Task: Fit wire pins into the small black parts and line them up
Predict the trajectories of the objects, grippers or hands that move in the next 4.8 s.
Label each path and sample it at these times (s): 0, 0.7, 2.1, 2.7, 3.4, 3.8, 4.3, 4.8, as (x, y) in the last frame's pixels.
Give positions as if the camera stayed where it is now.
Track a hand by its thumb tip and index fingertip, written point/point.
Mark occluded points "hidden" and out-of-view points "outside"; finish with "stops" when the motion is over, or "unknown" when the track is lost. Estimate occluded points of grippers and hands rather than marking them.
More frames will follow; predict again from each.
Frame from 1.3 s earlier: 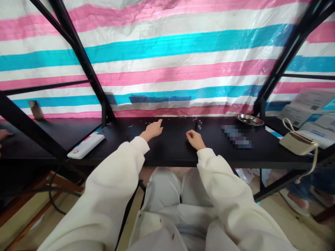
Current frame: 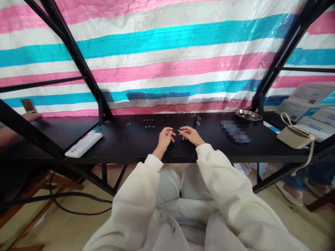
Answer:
small black part with silver tip: (175, 131) (178, 132) (195, 122) stops
left hand: (173, 131)/(172, 130) (177, 133)/(176, 132) (178, 134)/(178, 133) (179, 135)/(178, 135) (179, 136)/(179, 135) (179, 136)/(179, 135) (179, 136)/(179, 136) (153, 126)/(150, 114)
right hand: (180, 132)/(180, 130) (182, 130)/(182, 130) (194, 125)/(195, 126) (195, 126)/(195, 126) (197, 127)/(199, 127) (197, 128)/(200, 128) (186, 129)/(187, 127) (185, 131)/(184, 130)

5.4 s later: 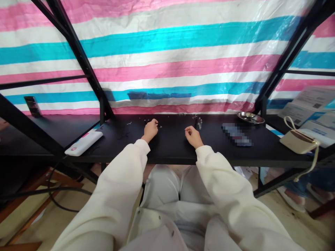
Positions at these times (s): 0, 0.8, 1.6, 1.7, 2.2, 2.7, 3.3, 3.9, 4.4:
small black part with silver tip: (156, 124) (178, 132) (176, 132) (176, 132) (177, 132) (176, 134) (178, 135) (196, 126) (196, 127)
left hand: (157, 125)/(158, 123) (176, 132)/(175, 130) (175, 131)/(174, 130) (174, 131)/(173, 130) (179, 135)/(178, 133) stops
right hand: (185, 132)/(185, 131) (182, 132)/(182, 131) (182, 132)/(182, 130) (182, 131)/(182, 130) (182, 131)/(183, 132) (179, 137)/(180, 137) (177, 140)/(179, 140) (195, 128)/(195, 129) (195, 130)/(195, 130)

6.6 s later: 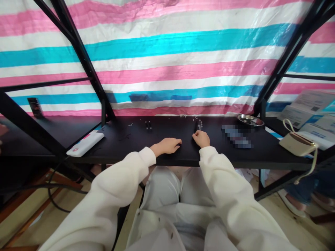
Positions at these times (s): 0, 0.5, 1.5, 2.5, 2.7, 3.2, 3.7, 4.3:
small black part with silver tip: (150, 125) (150, 125) (169, 129) (177, 136) stops
left hand: (179, 147)/(181, 145) (151, 129)/(149, 120) (167, 129)/(167, 128) (176, 136)/(175, 135) (175, 135)/(174, 135) (172, 136)/(172, 135) (173, 137)/(173, 135) (177, 139)/(177, 138)
right hand: (194, 135)/(194, 137) (194, 135)/(194, 137) (185, 134)/(184, 134) (183, 136)/(183, 134) (183, 136)/(183, 134) (183, 136)/(183, 135) (183, 136)/(183, 135) (182, 138)/(182, 138)

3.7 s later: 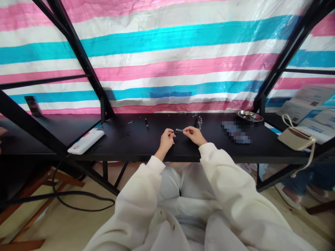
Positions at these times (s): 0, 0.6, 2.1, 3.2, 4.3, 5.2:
small black part with silver tip: (177, 130) (178, 133) (196, 126) stops
left hand: (173, 133)/(173, 132) (177, 136)/(177, 134) (178, 137)/(179, 134) (178, 137)/(179, 136) (171, 137)/(170, 138) (146, 122)/(148, 120)
right hand: (183, 132)/(183, 131) (182, 135)/(181, 135) (195, 128)/(195, 129) (198, 131)/(200, 131) (202, 129)/(204, 127) (202, 130)/(203, 127)

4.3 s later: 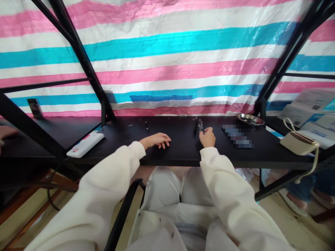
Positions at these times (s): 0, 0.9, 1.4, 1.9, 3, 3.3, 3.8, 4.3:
small black part with silver tip: (147, 125) (147, 125) (166, 126) (183, 129) (182, 131) (182, 129) (182, 132) (182, 133)
left hand: (171, 141)/(171, 142) (147, 125)/(148, 123) (163, 125)/(164, 123) (180, 130)/(180, 129) (180, 132)/(180, 130) (179, 131)/(178, 130) (181, 133)/(181, 132) (182, 134)/(182, 133)
right hand: (203, 132)/(205, 130) (203, 133)/(204, 131) (203, 129)/(203, 127) (188, 133)/(188, 131) (187, 133)/(187, 134) (192, 130)/(191, 132) (187, 134)/(188, 135) (186, 135)/(186, 137)

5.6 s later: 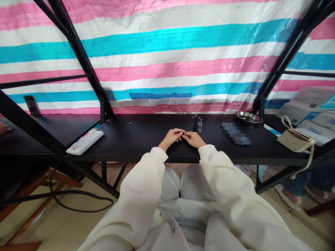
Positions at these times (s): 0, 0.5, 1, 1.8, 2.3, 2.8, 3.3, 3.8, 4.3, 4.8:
small black part with silver tip: (183, 133) (184, 134) (195, 129) (196, 131) (195, 130) (195, 130) (195, 130) (195, 130) (190, 132) (179, 128)
left hand: (184, 133)/(185, 132) (184, 135)/(187, 133) (183, 133)/(184, 133) (183, 133)/(184, 134) (183, 133)/(184, 135) (183, 134)/(184, 135) (183, 135)/(185, 134) (191, 137)/(195, 126) (189, 132)/(190, 131) (176, 129)/(176, 127)
right hand: (183, 136)/(184, 140) (183, 136)/(187, 140) (194, 130)/(195, 133) (195, 132)/(198, 136) (196, 134)/(200, 135) (196, 134)/(200, 135) (196, 134)/(200, 135) (196, 134)/(200, 135) (197, 133)/(199, 135) (186, 135)/(185, 134)

